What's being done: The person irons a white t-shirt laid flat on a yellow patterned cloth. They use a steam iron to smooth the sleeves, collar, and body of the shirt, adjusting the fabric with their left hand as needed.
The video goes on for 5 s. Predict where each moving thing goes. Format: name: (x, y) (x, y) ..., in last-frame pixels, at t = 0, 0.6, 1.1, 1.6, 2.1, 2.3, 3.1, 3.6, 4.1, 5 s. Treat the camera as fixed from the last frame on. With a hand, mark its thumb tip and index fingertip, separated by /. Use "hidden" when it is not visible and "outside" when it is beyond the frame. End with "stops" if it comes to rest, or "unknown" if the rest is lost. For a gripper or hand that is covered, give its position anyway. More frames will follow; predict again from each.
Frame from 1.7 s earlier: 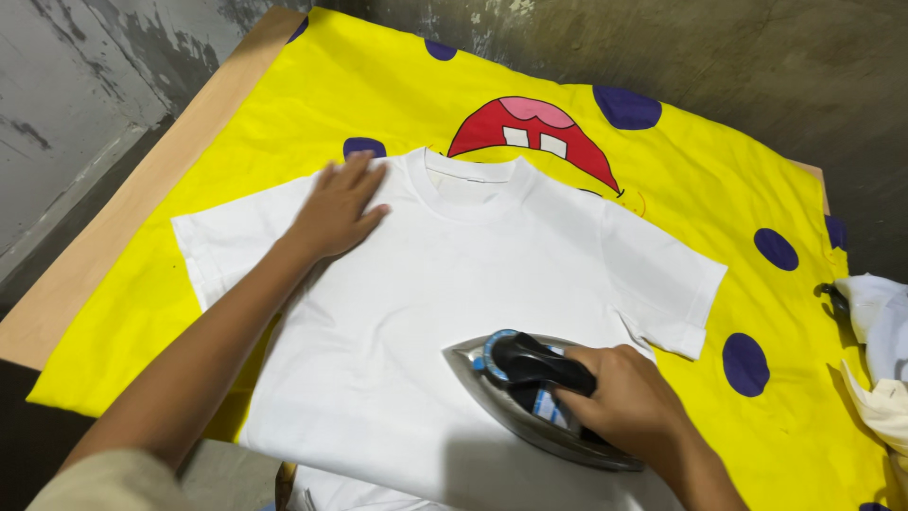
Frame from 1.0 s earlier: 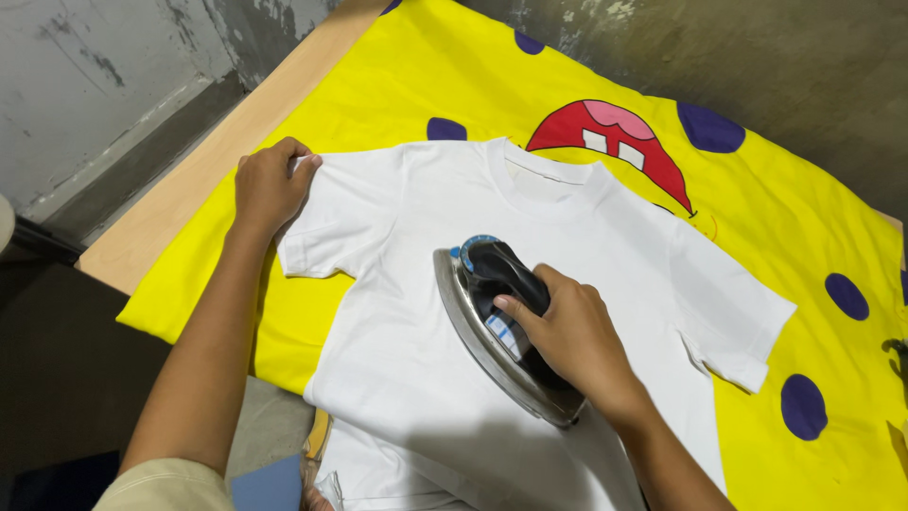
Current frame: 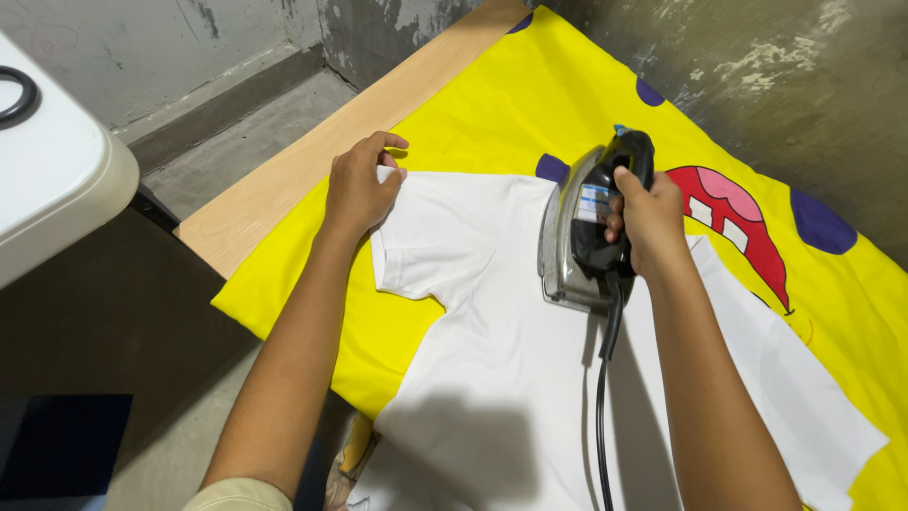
black and silver iron: (593, 224) (590, 233) (584, 214) (566, 223) (560, 218) (559, 252) (554, 237) (547, 195) (543, 260) (524, 247)
left hand: (400, 174)/(398, 150) (403, 169)/(405, 153) (400, 167)/(402, 151) (398, 168)/(401, 155) (397, 164)/(406, 157) (397, 163)/(407, 158) (386, 152)/(398, 147) (383, 151)/(390, 130) (375, 149)/(384, 119) (372, 150)/(379, 123)
right hand: (619, 168)/(624, 181) (610, 184)/(614, 198) (609, 160)/(613, 178) (581, 173)/(585, 185) (574, 167)/(579, 180) (569, 205)/(574, 214) (564, 189)/(572, 199) (562, 140)/(565, 150) (549, 211)/(554, 219) (526, 199)/(532, 200)

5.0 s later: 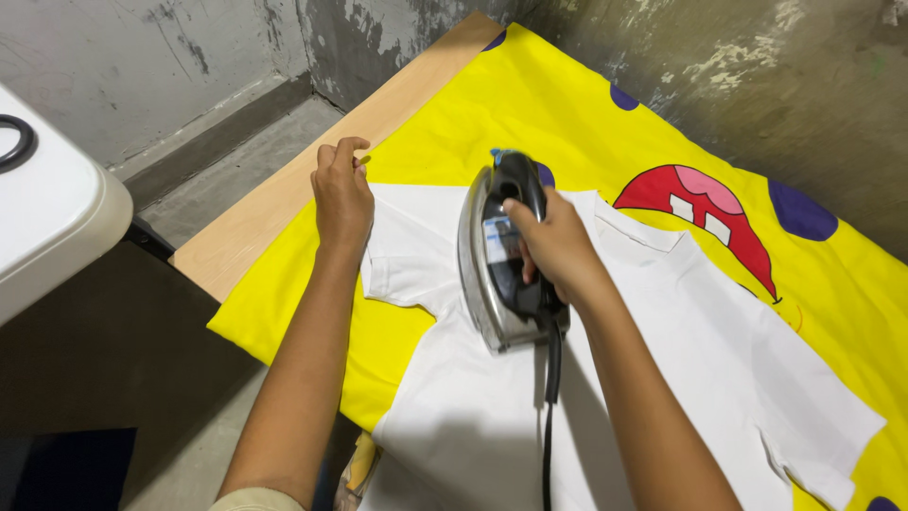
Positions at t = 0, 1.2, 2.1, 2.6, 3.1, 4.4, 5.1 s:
black and silver iron: (511, 253) (505, 249) (588, 385) (579, 395) (562, 423) (487, 336) (462, 303)
white t-shirt: (596, 352) (609, 350) (614, 362) (611, 361) (610, 357) (600, 349) (602, 344)
left hand: (360, 172)/(364, 146) (381, 287)/(377, 305) (382, 284)/(364, 280) (449, 316)/(435, 311) (427, 300)/(424, 299) (382, 302)/(379, 293) (378, 193)/(357, 199)
right hand: (508, 207)/(515, 207) (496, 198)/(505, 207) (591, 342)/(600, 358) (583, 351)/(591, 370) (561, 387)/(567, 402) (485, 293)/(495, 306) (452, 251)/(466, 265)

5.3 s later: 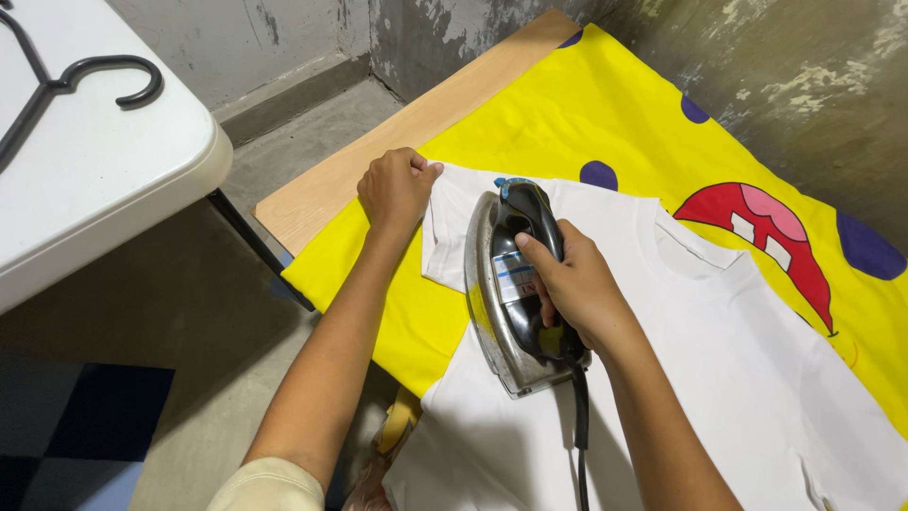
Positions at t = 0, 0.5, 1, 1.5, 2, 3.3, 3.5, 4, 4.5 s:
black and silver iron: (522, 288) (504, 256) (497, 245) (472, 241) (465, 227) (439, 221) (429, 203) (344, 249) (344, 250)
white t-shirt: (650, 355) (648, 351) (644, 344) (648, 357) (648, 357) (648, 357) (648, 357) (641, 353) (630, 340)
left hand: (437, 169)/(422, 173) (431, 160)/(417, 168) (428, 154)/(416, 166) (487, 154)/(475, 206) (485, 172)/(465, 145) (456, 174)/(442, 163) (449, 156)/(434, 148) (350, 204)/(343, 181) (349, 208)/(344, 177)
right hand: (520, 238)/(530, 258) (496, 200)/(507, 216) (491, 190)/(503, 209) (492, 161)/(476, 189) (581, 233)/(569, 241) (500, 295)/(500, 286) (505, 292)/(500, 285) (468, 259)/(470, 250) (447, 236)/(437, 216)

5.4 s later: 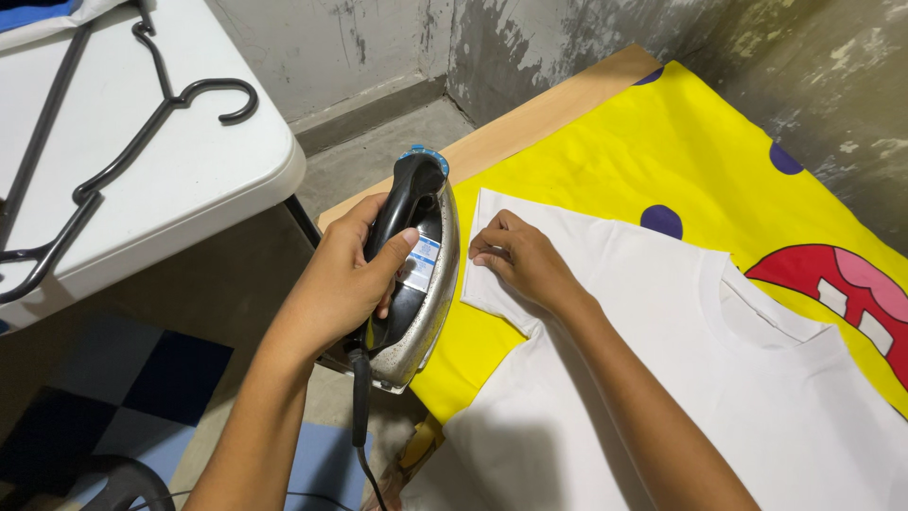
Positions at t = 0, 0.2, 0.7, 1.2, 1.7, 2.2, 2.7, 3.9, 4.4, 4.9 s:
black and silver iron: (406, 273) (416, 281) (510, 287) (555, 251) (536, 268) (548, 254) (515, 284) (523, 292) (554, 263) (513, 285)
white t-shirt: (688, 390) (687, 415) stops
left hand: (418, 238)/(416, 212) (431, 247)/(430, 218) (543, 260)/(548, 236) (593, 221)/(578, 212) (571, 246)/(554, 232) (596, 226)/(576, 215) (555, 258)/(544, 239) (566, 273)/(563, 252) (606, 236)/(591, 225) (554, 257)/(547, 244)
right hand: (476, 264)/(476, 253) (514, 264)/(508, 245) (580, 347)/(576, 337) (592, 342)/(586, 333) (569, 359)/(561, 339) (541, 378)/(541, 339) (546, 382)/(550, 349) (564, 387)/(558, 370) (580, 376)/(575, 372) (568, 376)/(594, 336)

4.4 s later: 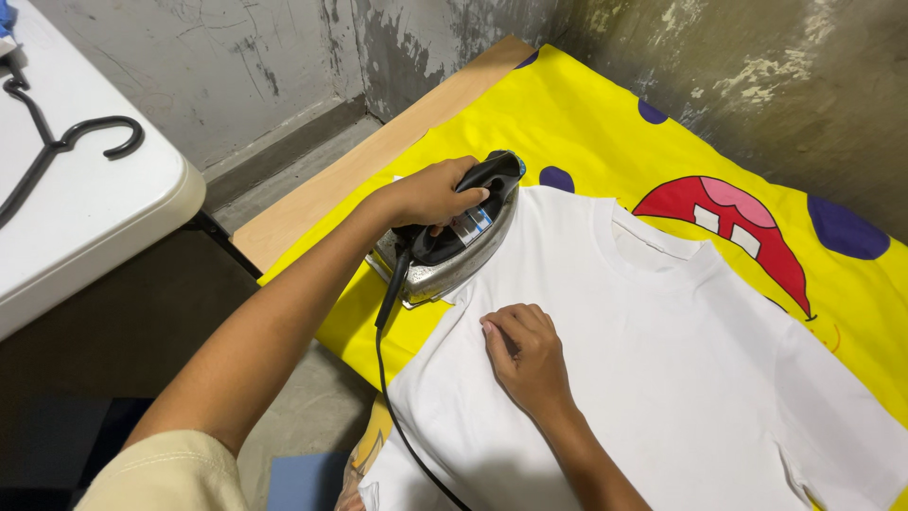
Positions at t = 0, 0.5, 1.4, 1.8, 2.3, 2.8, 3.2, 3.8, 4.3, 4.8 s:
black and silver iron: (450, 231) (413, 258) (617, 291) (626, 291) (559, 267) (548, 226) (544, 274) (539, 237) (526, 308) (516, 305)
white t-shirt: (617, 355) (617, 355) (617, 355) (619, 353) (621, 343) (612, 338) (597, 327) (597, 327) (597, 327) (605, 345)
left hand: (486, 197)/(475, 192) (440, 223)/(436, 216) (674, 218)/(669, 253) (403, 213)/(391, 216) (403, 230)/(389, 232) (398, 218)/(391, 218) (475, 219)/(476, 193) (447, 215)/(444, 179) (429, 205)/(429, 173) (465, 310)/(446, 308)
right hand: (489, 326)/(485, 323) (478, 328)/(493, 287) (646, 270)/(642, 232) (647, 259)/(648, 239) (567, 225)/(569, 220) (552, 178)/(571, 187) (546, 236)/(559, 237) (532, 202)/(554, 199) (523, 283)/(539, 277) (510, 273)/(532, 270)

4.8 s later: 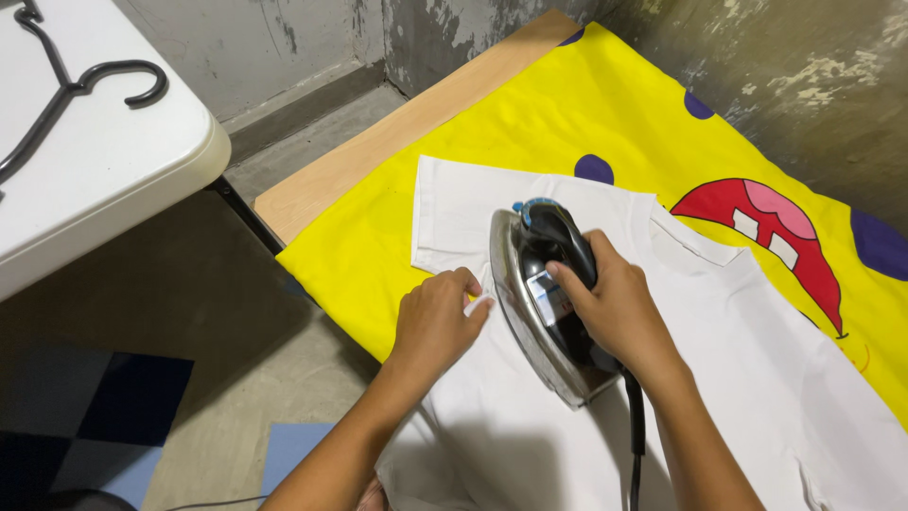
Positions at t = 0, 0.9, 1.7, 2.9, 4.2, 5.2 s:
black and silver iron: (550, 301) (527, 274) (531, 307) (572, 394) (548, 389) (508, 324)
left hand: (494, 301)/(473, 297) (457, 283)/(456, 261) (420, 237)/(413, 224) (453, 329)/(439, 339) (439, 373)/(423, 346) (434, 250)/(419, 256)
right hand: (549, 268)/(570, 266) (523, 237)/(544, 237) (531, 276)/(550, 274) (580, 366)/(592, 354) (552, 359)/(574, 339) (511, 290)/(530, 278)

